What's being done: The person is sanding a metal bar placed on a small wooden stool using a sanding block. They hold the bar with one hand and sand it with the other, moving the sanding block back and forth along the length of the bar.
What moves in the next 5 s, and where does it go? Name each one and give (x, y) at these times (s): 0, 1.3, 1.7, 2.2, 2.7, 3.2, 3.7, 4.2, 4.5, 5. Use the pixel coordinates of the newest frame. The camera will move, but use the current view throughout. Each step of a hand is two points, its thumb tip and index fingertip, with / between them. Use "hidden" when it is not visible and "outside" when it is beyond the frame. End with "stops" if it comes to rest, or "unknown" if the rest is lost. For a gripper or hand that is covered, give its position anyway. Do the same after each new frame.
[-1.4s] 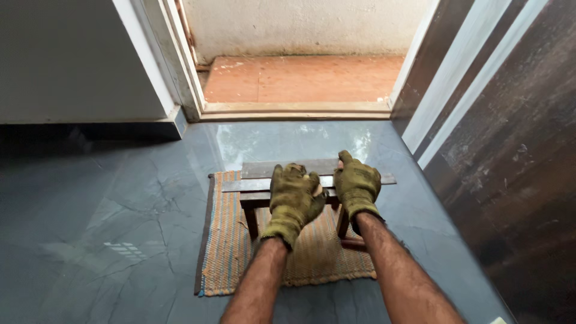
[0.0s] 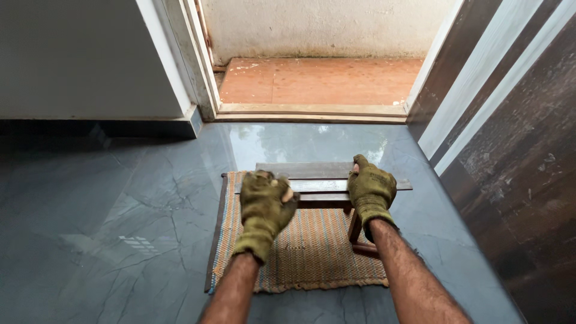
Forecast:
small pale sanding block: (286, 193) hidden (334, 189) (335, 186) (336, 182) (336, 184) (329, 189) (333, 185) (335, 183) (337, 183)
left hand: (288, 196)/(280, 190) (342, 189)/(332, 185) (337, 196)/(328, 191) (335, 190)/(324, 199) (350, 203)/(336, 195) (358, 198)/(345, 184) (340, 194)/(333, 178) (345, 198)/(335, 187) (342, 204)/(344, 182) (344, 198)/(338, 188)

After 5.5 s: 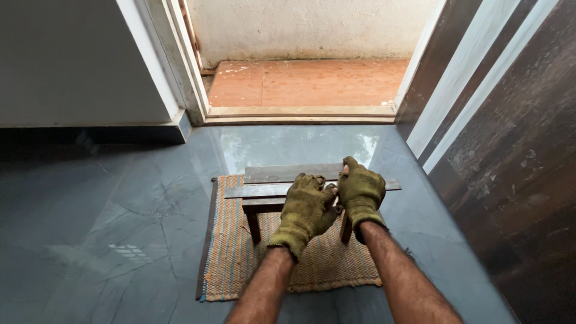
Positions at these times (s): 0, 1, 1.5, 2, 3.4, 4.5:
small pale sanding block: (326, 186) (324, 192) hidden hidden (286, 203) (360, 189)
left hand: (336, 203)/(332, 194) (336, 198)/(322, 185) (330, 200)/(315, 203) (336, 203)/(330, 195) (272, 231)/(262, 170) (255, 210)/(260, 171)
right hand: (347, 166)/(349, 160) (348, 168)/(351, 162) (350, 169)/(350, 163) (350, 167)/(351, 164) (283, 208)/(287, 195) (355, 181)/(370, 177)

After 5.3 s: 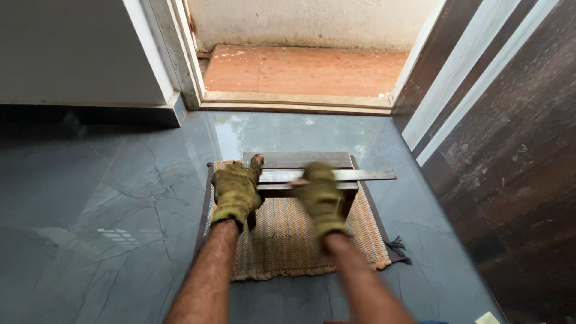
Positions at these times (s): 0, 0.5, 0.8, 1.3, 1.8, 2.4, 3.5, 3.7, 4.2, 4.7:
small pale sanding block: (301, 183) (378, 178) (265, 191) (354, 179) (374, 176) (331, 179) (288, 184) (302, 185) (290, 179) (354, 176)
left hand: (257, 195)/(257, 158) (250, 192)/(259, 157) (253, 192)/(260, 157) (251, 192)/(260, 158) (256, 203)/(261, 149) (250, 196)/(259, 151) (268, 157)/(247, 143) (262, 153)/(236, 139) (259, 155)/(243, 143) (261, 155)/(245, 143)
right hand: (304, 175)/(308, 174) (368, 178)/(376, 174) (265, 189)/(271, 180) (352, 178)/(356, 176) (364, 178)/(369, 173) (324, 182)/(331, 170) (286, 190)/(294, 180) (293, 195)/(304, 183) (292, 182)/(295, 178) (348, 173)/(353, 172)

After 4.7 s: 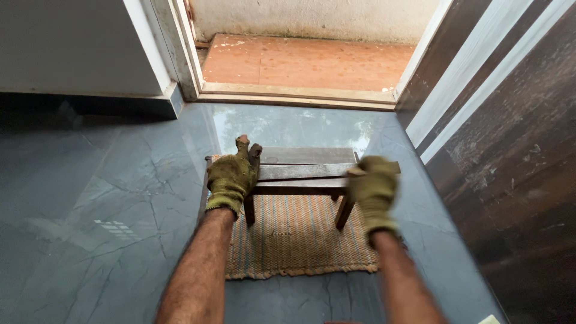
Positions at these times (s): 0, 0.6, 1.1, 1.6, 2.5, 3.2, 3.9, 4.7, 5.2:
small pale sanding block: (356, 171) (365, 169) (370, 166) (312, 168) (288, 173) (304, 170) (333, 170) (332, 178) (376, 171)
left hand: (258, 148)/(242, 135) (257, 148)/(244, 133) (254, 147)/(244, 133) (256, 146)/(248, 135) (265, 152)/(246, 153) (278, 168)/(270, 156) (287, 162)/(272, 159) (285, 160)/(275, 162) (284, 161)/(270, 166)
right hand: (349, 168)/(355, 167) (353, 169)/(363, 165) (360, 167)/(372, 152) (306, 178)/(310, 157) (284, 179)/(289, 166) (306, 178)/(301, 159) (329, 170)/(335, 158) (328, 180)/(332, 162) (368, 177)/(374, 163)

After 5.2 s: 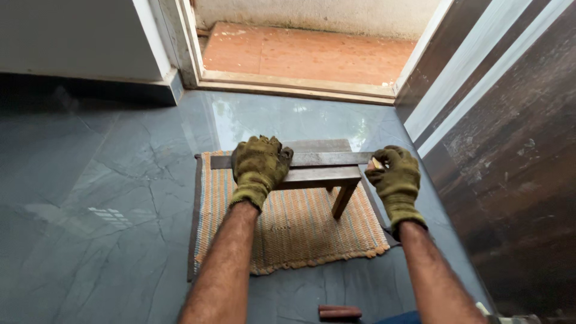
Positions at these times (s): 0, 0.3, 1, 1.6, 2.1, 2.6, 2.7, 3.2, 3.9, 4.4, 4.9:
small pale sanding block: (377, 164) (302, 170) (349, 163) (308, 170) (316, 171) (324, 167) (311, 172) (306, 173) (320, 166) (327, 163) (332, 168)
left hand: (289, 152)/(273, 157) (289, 151)/(276, 154) (286, 151)/(275, 157) (278, 161)/(276, 152) (279, 158)/(278, 154) (278, 157)/(274, 155) (276, 159)/(275, 154) (284, 157)/(278, 157) (282, 158)/(277, 156) (284, 156)/(276, 159) (287, 152)/(275, 158)
right hand: (370, 169)/(375, 156) (301, 173)/(305, 162) (340, 167)/(345, 154) (302, 174)/(309, 159) (313, 176)/(319, 158) (322, 161)/(326, 159) (314, 175)/(315, 156) (309, 176)/(309, 159) (318, 175)/(329, 155) (328, 164)/(326, 154) (331, 177)/(335, 159)

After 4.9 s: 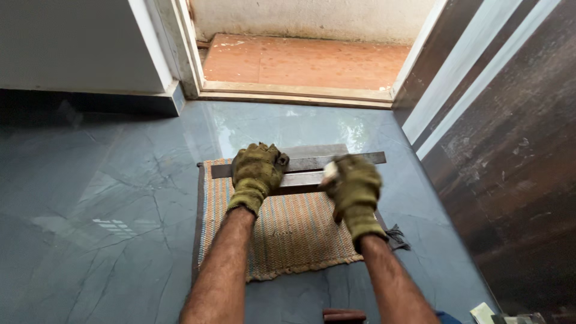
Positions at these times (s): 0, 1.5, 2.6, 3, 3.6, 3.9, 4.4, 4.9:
small pale sanding block: (330, 170) (309, 164) (313, 164) (319, 163) (316, 164) (306, 165) (307, 163) (312, 162)
left hand: (285, 155)/(274, 161) (286, 154)/(272, 138) (291, 200)/(288, 149) stops
right hand: (329, 179)/(332, 160) (311, 173)/(312, 155) (319, 172)/(322, 157) (317, 170)/(328, 152) (316, 170)/(322, 152) (309, 173)/(313, 155) (311, 171)/(313, 153) (312, 164)/(315, 151)

